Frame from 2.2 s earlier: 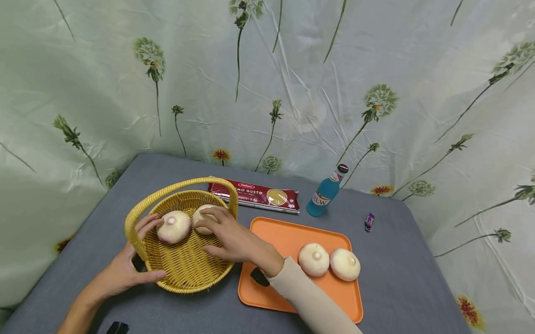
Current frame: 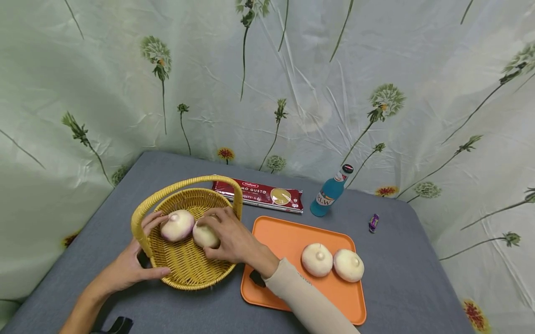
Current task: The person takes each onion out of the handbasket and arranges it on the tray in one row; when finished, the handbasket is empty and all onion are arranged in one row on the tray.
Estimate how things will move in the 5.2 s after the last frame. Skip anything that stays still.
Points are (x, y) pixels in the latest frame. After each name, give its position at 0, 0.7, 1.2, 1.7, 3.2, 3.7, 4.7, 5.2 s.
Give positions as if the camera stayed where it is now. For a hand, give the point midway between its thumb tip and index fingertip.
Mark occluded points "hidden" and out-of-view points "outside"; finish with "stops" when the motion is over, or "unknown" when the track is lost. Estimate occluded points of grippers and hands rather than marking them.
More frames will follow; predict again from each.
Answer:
white and purple onion: (206, 233) (206, 233) (211, 241) (217, 241) (246, 241) (254, 241) (270, 244) (277, 244)
right hand: (197, 238) (198, 239) (204, 247) (210, 249) (239, 249) (248, 248) (262, 249) (267, 249)

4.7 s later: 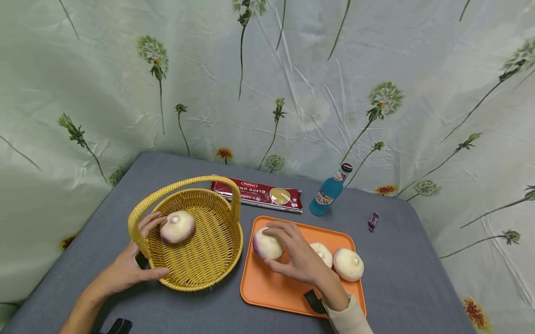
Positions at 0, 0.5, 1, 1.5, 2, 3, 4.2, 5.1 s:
white and purple onion: (269, 244) (275, 244) (279, 247) (280, 250) (283, 253) (285, 255) stops
right hand: (261, 250) (266, 249) (270, 251) (270, 254) (272, 257) (276, 257) (277, 256) (269, 251)

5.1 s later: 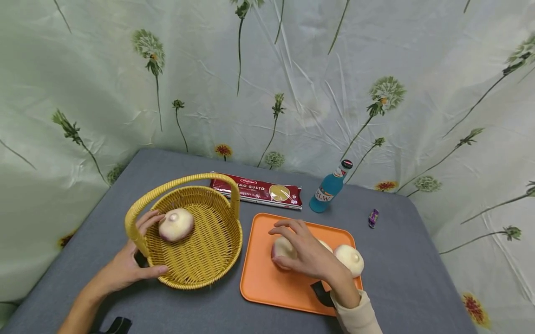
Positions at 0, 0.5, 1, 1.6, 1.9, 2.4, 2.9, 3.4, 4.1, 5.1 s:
white and purple onion: (176, 225) (176, 225) (176, 225) (176, 225) (175, 225) (175, 225) (176, 231) (173, 238) (177, 242) (197, 240)
right hand: (269, 249) (246, 253) (215, 251) (184, 233) (171, 230) (173, 225) (172, 229) (168, 237) (169, 244) (189, 241)

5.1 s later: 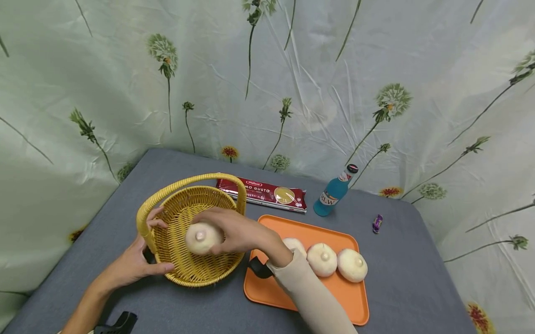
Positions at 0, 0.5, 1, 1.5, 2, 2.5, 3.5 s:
white and purple onion: (203, 238) (220, 237) (253, 230) (271, 225) (269, 231) (264, 236) (262, 243)
right hand: (196, 239) (213, 238) (245, 233) (264, 227) (262, 232) (257, 238) (256, 245)

